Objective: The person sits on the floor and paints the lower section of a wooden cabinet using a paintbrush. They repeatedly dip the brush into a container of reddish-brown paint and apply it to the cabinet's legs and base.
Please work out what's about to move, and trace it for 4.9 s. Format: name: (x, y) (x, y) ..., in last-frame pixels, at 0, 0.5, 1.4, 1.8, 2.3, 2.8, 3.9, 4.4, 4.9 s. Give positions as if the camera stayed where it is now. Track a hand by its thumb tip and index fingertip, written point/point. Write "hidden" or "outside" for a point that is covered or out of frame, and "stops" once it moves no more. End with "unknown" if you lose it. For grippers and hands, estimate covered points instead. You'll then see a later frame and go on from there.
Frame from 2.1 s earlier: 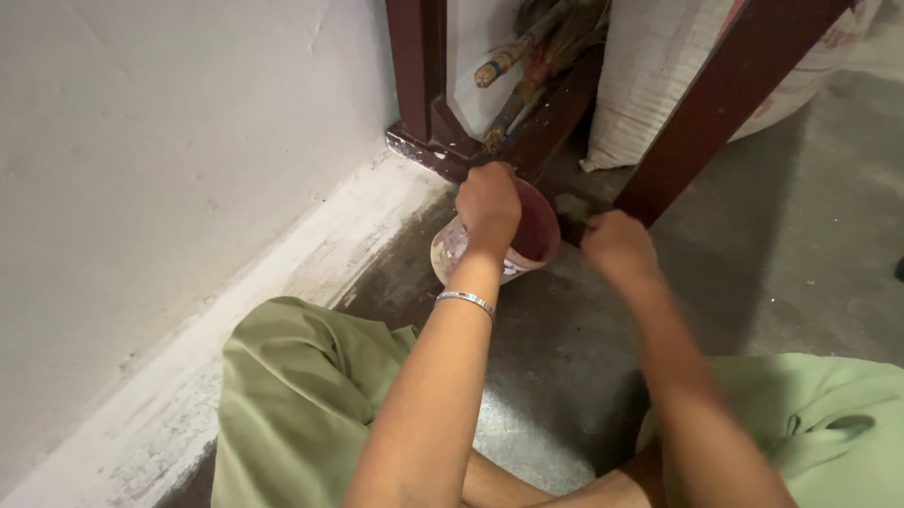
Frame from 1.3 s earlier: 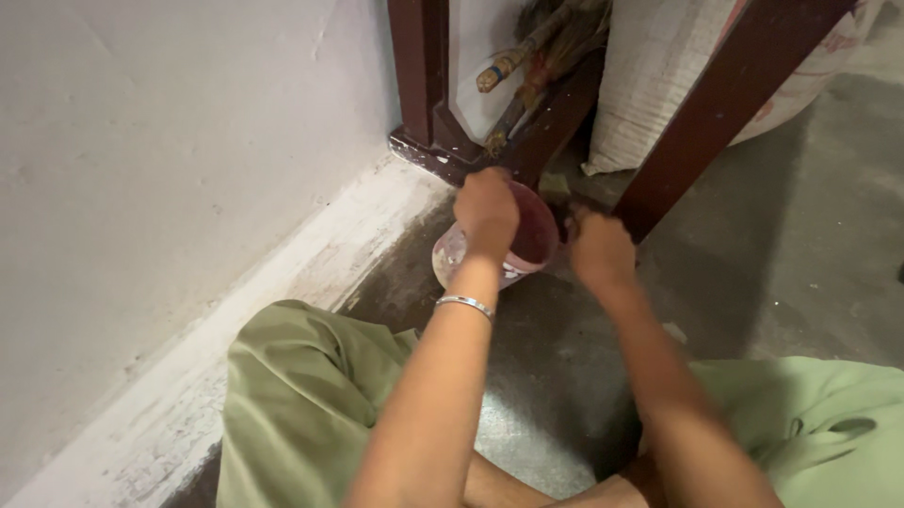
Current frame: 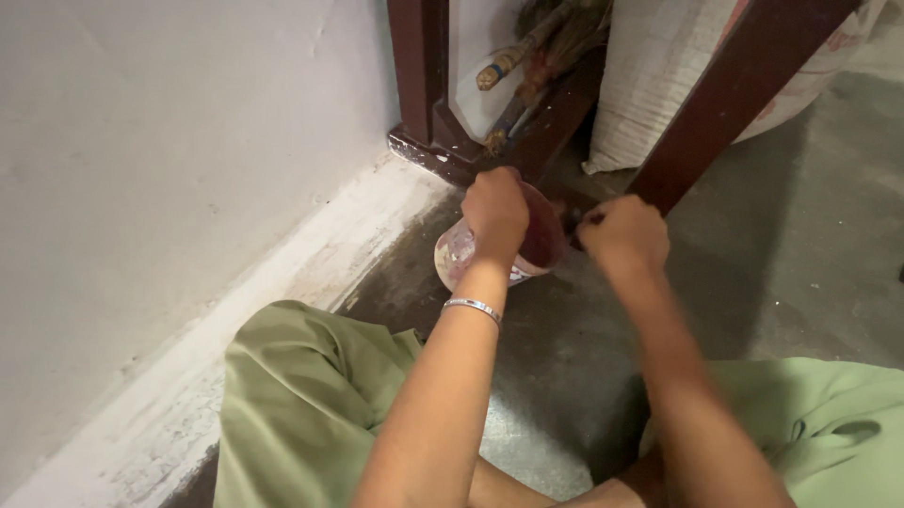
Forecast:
small pink paint bucket: (503, 240) (497, 238) (472, 252) (442, 252) (430, 244) stops
dark-handled paintbrush: (585, 217) (595, 222) (613, 217) (582, 206) (585, 222) (557, 210) (567, 237) (582, 229) (582, 230)
left hand: (512, 184)/(517, 184) (491, 180)/(500, 180) (479, 189)/(474, 189) (450, 190)/(444, 187) (427, 176)/(424, 179) stops
right hand: (586, 228)/(590, 220) (589, 237)/(605, 232) (610, 224)/(633, 224) (590, 210)/(590, 205) (598, 222)/(606, 224) (574, 210)/(576, 207) (556, 237)/(560, 233) (588, 239)/(598, 241) (573, 231)/(578, 223)

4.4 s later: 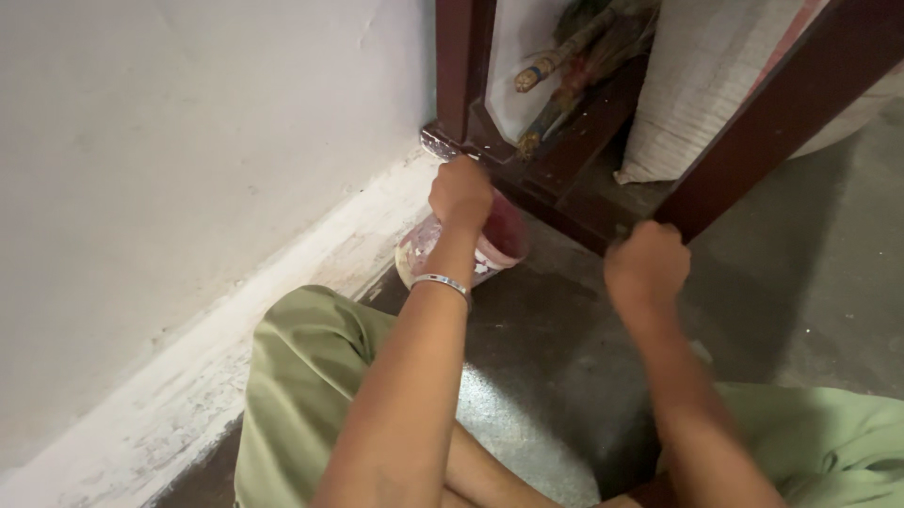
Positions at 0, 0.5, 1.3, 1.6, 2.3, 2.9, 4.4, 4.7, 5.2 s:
dark-handled paintbrush: (620, 236) (620, 237) (605, 244) (618, 231) (615, 243) (620, 242) (602, 227) (601, 243) (609, 248)
right hand: (625, 246)/(635, 248) (610, 237)/(616, 229) (603, 241)/(603, 232) (610, 226)/(607, 223) (610, 240)/(609, 233) (613, 236)/(612, 230) (588, 229)/(585, 232) (600, 263)/(605, 248) (608, 249)/(606, 241)

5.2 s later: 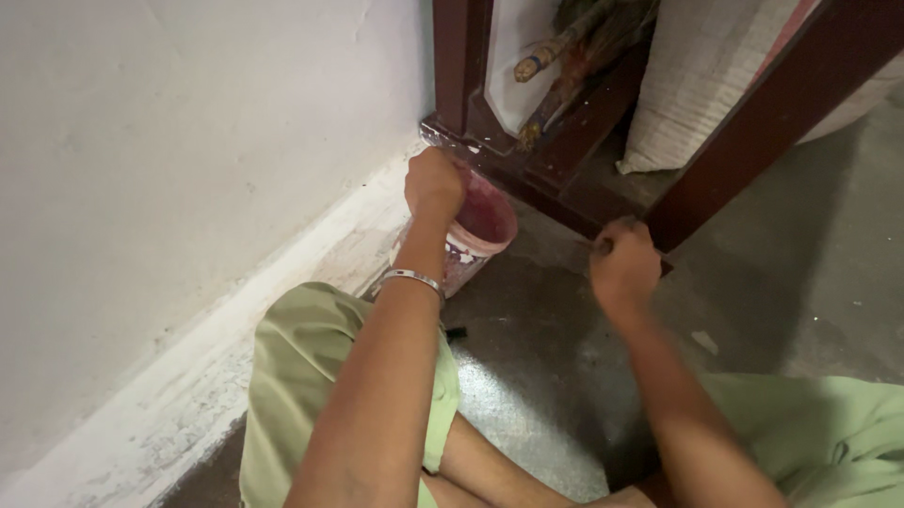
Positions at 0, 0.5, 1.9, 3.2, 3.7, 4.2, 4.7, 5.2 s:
small pink paint bucket: (462, 233) (461, 236) (461, 242) (468, 238) (463, 240) (460, 244) (451, 246) (452, 249)
dark-handled paintbrush: (605, 244) (609, 227) (619, 237) (638, 236) (604, 242) (625, 233) (586, 233) (587, 240)
right hand: (604, 245)/(602, 237) (594, 226)/(587, 228) (606, 227)/(606, 226) (634, 231)/(636, 223) (598, 243)/(601, 232) (622, 228)/(614, 227) (600, 230)/(596, 231) (585, 235)/(576, 234)

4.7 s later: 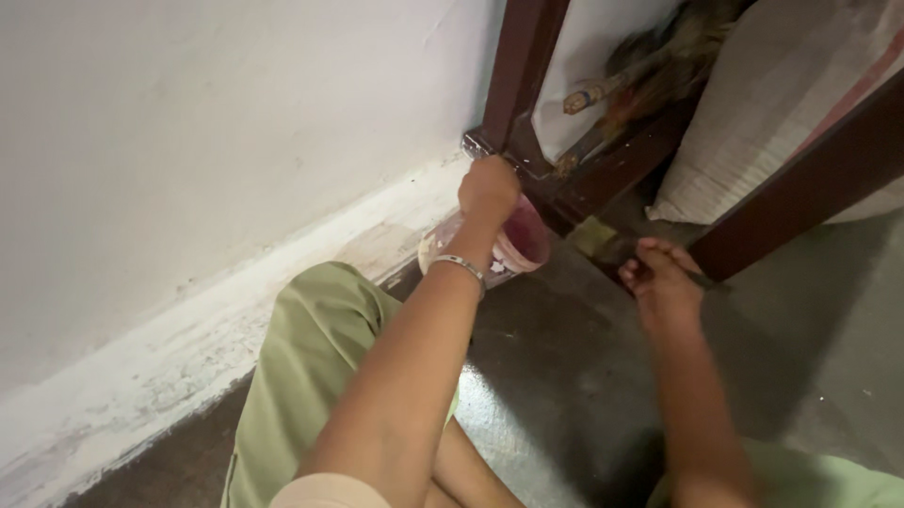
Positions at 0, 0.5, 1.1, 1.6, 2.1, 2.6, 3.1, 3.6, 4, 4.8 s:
dark-handled paintbrush: (626, 254) (628, 260) (623, 269) (630, 262) (631, 262) (633, 255) (639, 269) (651, 262) (657, 263) (660, 268)
left hand: (504, 174)/(503, 175) (507, 174)/(505, 176) (516, 176)/(514, 175) (523, 183)/(524, 182) (521, 183)/(523, 183) (518, 183)/(516, 182) stops
right hand: (640, 254)/(636, 254) (627, 255)/(618, 253) (618, 265)/(619, 260) (631, 267)/(631, 259) (627, 260)/(621, 252) (628, 251)/(619, 252) (626, 262)/(632, 255) (650, 257)/(640, 256) (651, 258)/(649, 259) (652, 262)/(653, 263)

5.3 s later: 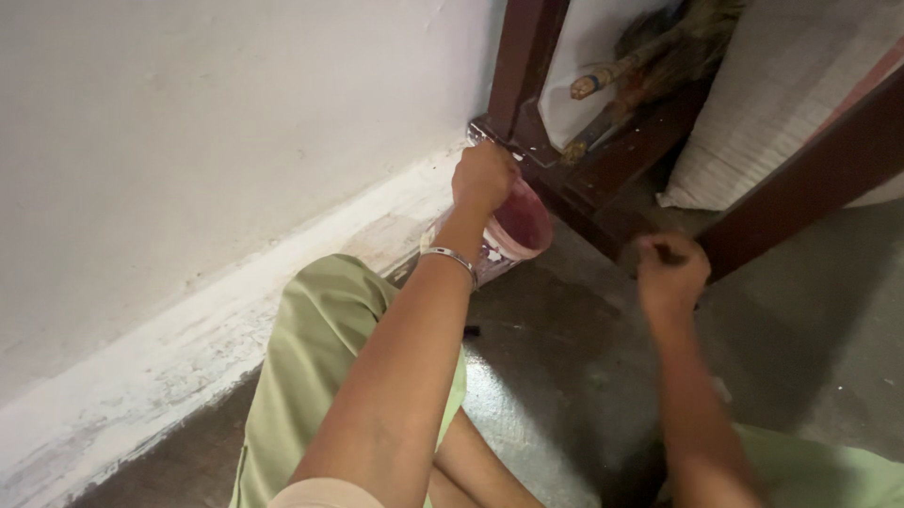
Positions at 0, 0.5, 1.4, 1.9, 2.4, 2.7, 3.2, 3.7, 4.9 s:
dark-handled paintbrush: (657, 253) (634, 246) (643, 264) (612, 240) (637, 266) (634, 258) (626, 239) (642, 258) (666, 247)
right hand: (647, 240)/(646, 240) (629, 246)/(621, 244) (638, 262)/(644, 253) (604, 244)/(600, 236) (627, 283)/(635, 264) (619, 246)/(619, 239) (615, 234)/(605, 233) (635, 255)/(638, 250) (660, 250)/(660, 270)

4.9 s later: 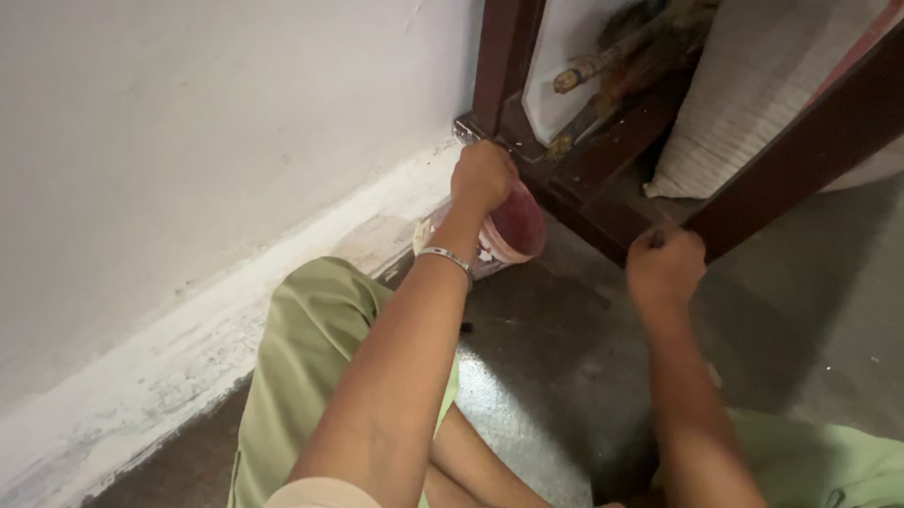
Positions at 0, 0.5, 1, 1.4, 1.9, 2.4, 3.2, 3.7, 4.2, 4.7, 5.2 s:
dark-handled paintbrush: (655, 238) (640, 256) (600, 237) (641, 237) (623, 245) (626, 253) (614, 237) (622, 254) (644, 242) (645, 248) (644, 233)
right hand: (650, 242)/(651, 261) (633, 249)/(640, 244) (587, 238)/(582, 235) (631, 235)/(625, 240) (613, 241)/(606, 242) (626, 247)/(626, 242) (604, 237)/(597, 237) (623, 251)/(616, 242) (633, 236)/(631, 233) (642, 243)/(635, 245) (642, 233)/(635, 231)

